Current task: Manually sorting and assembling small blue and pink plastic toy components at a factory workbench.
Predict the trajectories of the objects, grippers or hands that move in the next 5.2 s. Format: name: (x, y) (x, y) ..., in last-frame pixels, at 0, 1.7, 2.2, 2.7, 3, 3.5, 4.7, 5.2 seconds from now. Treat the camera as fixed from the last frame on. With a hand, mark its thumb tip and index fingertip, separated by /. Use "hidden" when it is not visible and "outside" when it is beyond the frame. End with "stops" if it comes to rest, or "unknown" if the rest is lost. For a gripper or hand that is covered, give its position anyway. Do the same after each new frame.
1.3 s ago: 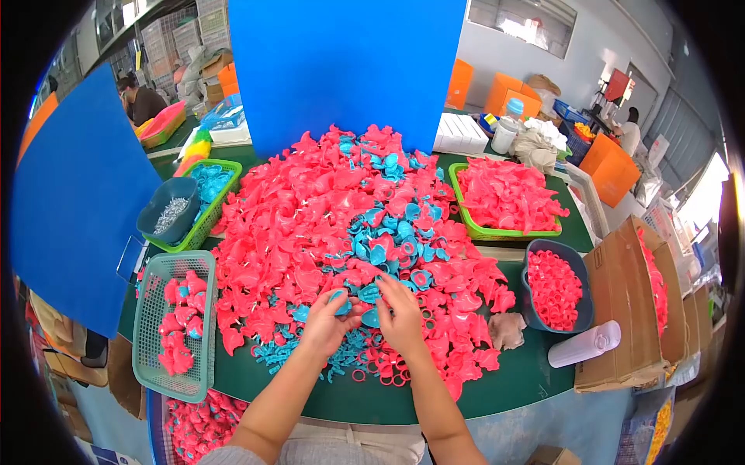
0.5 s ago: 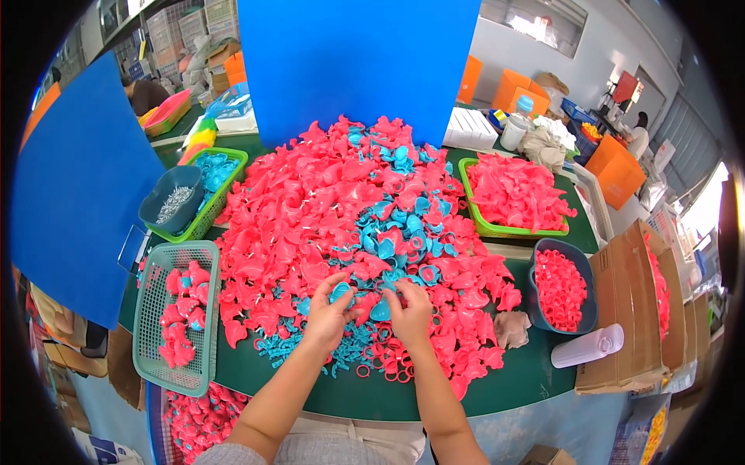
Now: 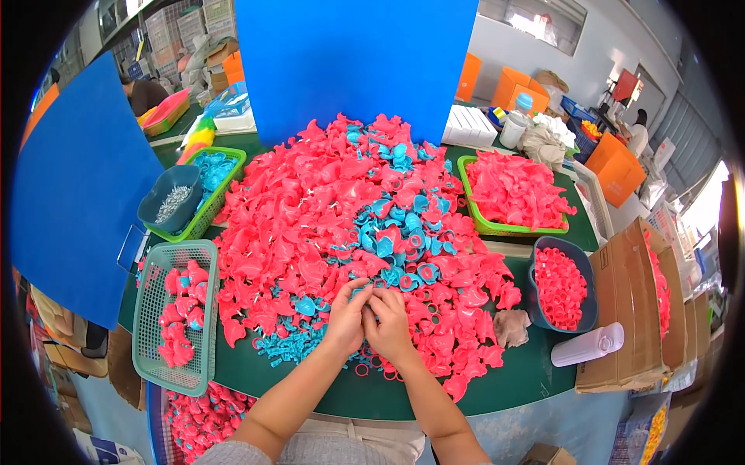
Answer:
stack of blue plastic shells: (360, 292) (358, 299) (347, 302) (345, 294) (341, 298) (338, 308) (311, 333) (291, 322)
blue plastic shell: (380, 310) (380, 310) (380, 310) (379, 310) (378, 310) (365, 313) hidden hidden
left hand: (367, 288)/(367, 279) (341, 286)/(359, 277) (333, 285)/(352, 286) (344, 287)/(350, 280) (342, 292)/(347, 284) (340, 302)/(344, 294) (325, 337)/(313, 317) (282, 312)/(289, 308)
right hand: (367, 306)/(369, 295) (359, 318)/(363, 308) (388, 266)/(387, 257) (365, 304)/(366, 298) (376, 313)/(379, 304) (373, 321)/(375, 317) (319, 315)/(314, 321) (323, 307)/(330, 298)

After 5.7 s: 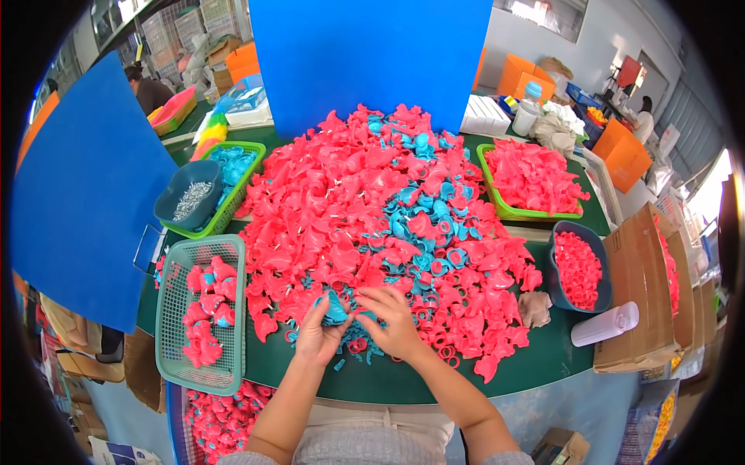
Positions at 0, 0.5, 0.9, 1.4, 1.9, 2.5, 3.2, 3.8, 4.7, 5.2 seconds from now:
stack of blue plastic shells: (333, 309) (332, 312) (346, 319) (309, 313) (318, 320) (334, 328) (328, 330) (327, 334) (328, 331) (329, 310)
left hand: (323, 298)/(331, 296) (351, 313)/(335, 298) (368, 322)/(350, 303) (326, 312)/(311, 299) (337, 322)/(323, 307) (349, 332)/(337, 316) (344, 332)/(333, 317) (343, 338)/(330, 323) (341, 332)/(330, 318) (342, 309)/(333, 296)
right hand: (363, 322)/(358, 309) (371, 317)/(366, 311) (382, 319)/(370, 307) (391, 356)/(391, 345) (400, 291)/(406, 262) (352, 260)/(357, 247) (346, 252)/(337, 228) (341, 272)/(331, 251) (317, 250)/(311, 229) (357, 309)/(355, 284)

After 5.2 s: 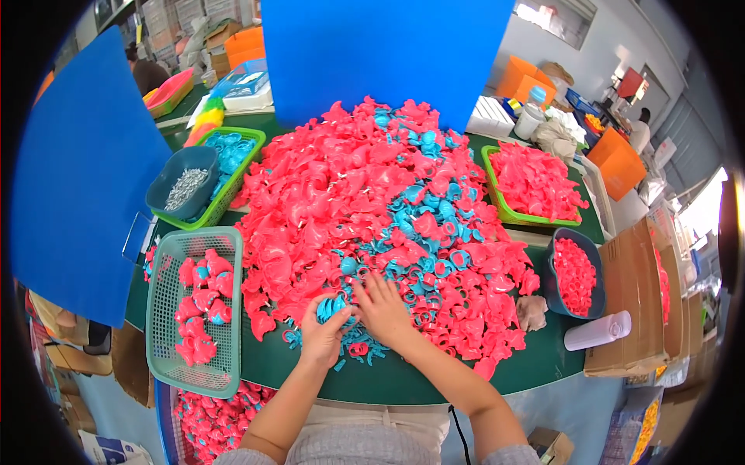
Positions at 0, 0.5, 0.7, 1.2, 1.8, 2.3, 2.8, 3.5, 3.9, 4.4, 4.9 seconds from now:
dark teal bowl of metal pins: (183, 183) (183, 183) (183, 183) (183, 183) (183, 183) (183, 183) (183, 183) (203, 156) (292, 148) (286, 150) (286, 150)
stack of blue plastic shells: (332, 309) (330, 299) (348, 280) (370, 284) (396, 292) (417, 299) (434, 292) (437, 294) (442, 291) (428, 298) (386, 305)
left hand: (346, 309)/(336, 295) (346, 299)/(326, 285) (366, 282)/(346, 268) (358, 270)/(366, 269) (413, 297)/(399, 279) (423, 315)/(409, 274) (242, 200)/(219, 175) (219, 193)/(211, 190) (311, 186)/(302, 183) (383, 270)/(382, 259) (393, 300)/(390, 289)
right hand: (357, 308)/(357, 282) (400, 295)/(404, 283) (416, 288)/(422, 277) (430, 284)/(435, 273) (420, 295)/(424, 269) (414, 300)/(416, 273) (439, 290)/(440, 270) (439, 289)/(440, 270) (442, 287)/(443, 269) (421, 301)/(429, 279) (398, 311)/(401, 281)

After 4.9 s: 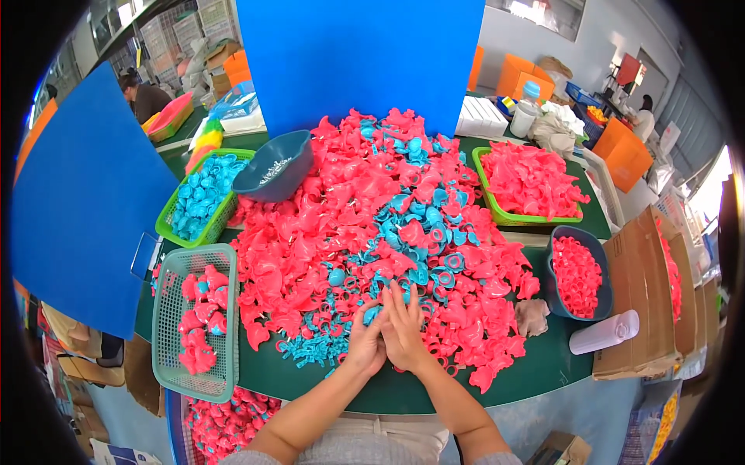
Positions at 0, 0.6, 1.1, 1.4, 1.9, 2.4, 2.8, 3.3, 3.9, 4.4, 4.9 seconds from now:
stack of blue plastic shells: (372, 315) (348, 322) (337, 339) (333, 340) (329, 343) (332, 346) (322, 333) (333, 278) (342, 250) (341, 248) (361, 261)
handful of pink plastic shells: hidden hidden hidden (398, 267) (408, 254) (303, 250) hidden hidden hidden hidden hidden
left hand: (380, 309)/(378, 299) (341, 311)/(343, 302) (336, 333)/(334, 319) (333, 334)/(331, 322) (327, 336)/(327, 325) (328, 339)/(329, 327) (323, 328)/(319, 314) (330, 264)/(328, 259) (351, 242)/(349, 238) (339, 236)/(337, 233) (352, 238)/(364, 242)
right hand: (383, 320)/(387, 290) (383, 267)/(386, 238) (398, 256)/(386, 245) (403, 270)/(392, 260) (413, 261)/(404, 254) (301, 254)/(308, 232) (375, 260)/(381, 246) (388, 244)/(393, 248) (353, 262)/(355, 256) (394, 227)/(398, 233) (377, 274)/(383, 258)

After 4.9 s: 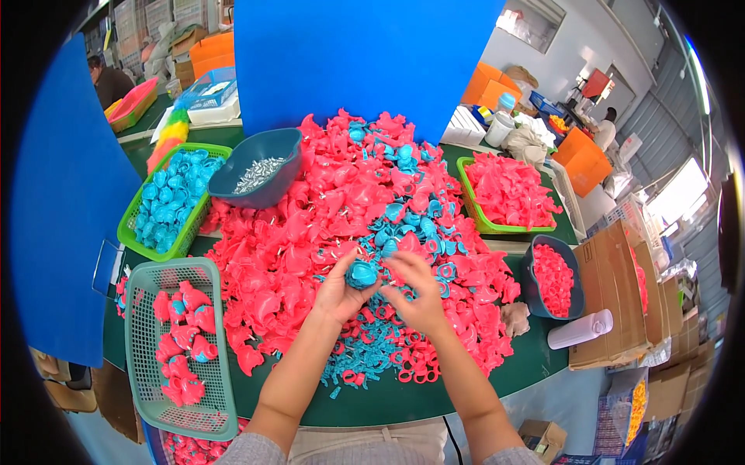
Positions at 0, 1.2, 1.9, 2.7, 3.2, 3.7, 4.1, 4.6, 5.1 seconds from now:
stack of blue plastic shells: (361, 274) (356, 266) (371, 276) (371, 276) (374, 277) (361, 271) (366, 274) (354, 262) (351, 262)
left hand: (352, 250)/(363, 254) (350, 251)/(348, 245) (362, 256)/(364, 255) (356, 254)/(360, 257) (355, 256)/(365, 258) (343, 249)/(350, 250) (352, 253)/(360, 253) (337, 245)/(340, 247) (331, 244)/(339, 246)
right hand: (383, 289)/(389, 272) (379, 294)/(385, 290) (410, 321)/(413, 308) (425, 311)/(429, 302) (417, 275)/(422, 268) (427, 277)/(430, 288) (396, 270)/(396, 268) (388, 255)/(404, 260) (410, 248)/(410, 251)

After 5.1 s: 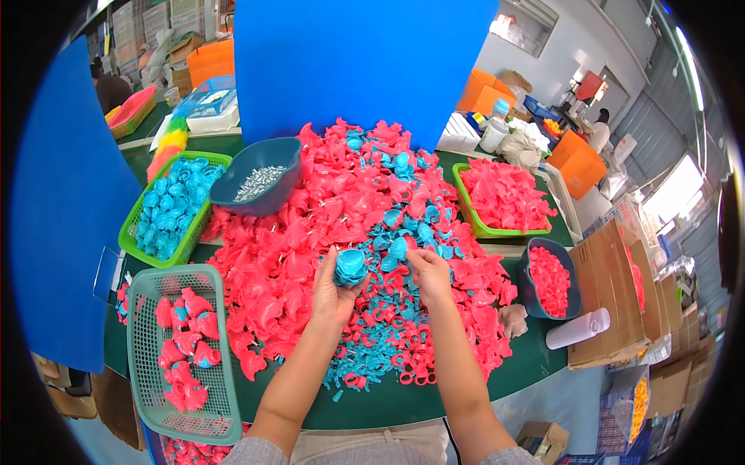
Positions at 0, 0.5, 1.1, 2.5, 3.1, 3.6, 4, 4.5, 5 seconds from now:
blue plastic shell: hidden hidden hidden hidden hidden (444, 298) (429, 355) (407, 365) (384, 373)
blue plastic shell: hidden hidden hidden hidden hidden hidden (419, 311) (438, 300) (438, 304)
left hand: (331, 250)/(339, 252) (336, 253)/(346, 255) (328, 250)/(341, 251) (145, 203)/(140, 220) (345, 304)/(341, 289) (333, 292)/(334, 275) (417, 315)/(415, 297) (403, 379)/(404, 364) (385, 382)/(385, 373)
right hand: (408, 253)/(408, 256) (391, 266)/(397, 255) (393, 261)/(395, 262) (465, 304)/(465, 302) (442, 298)/(441, 291) (455, 291)/(448, 293) (429, 305)/(425, 310) (447, 297)/(441, 301) (451, 296)/(444, 300)

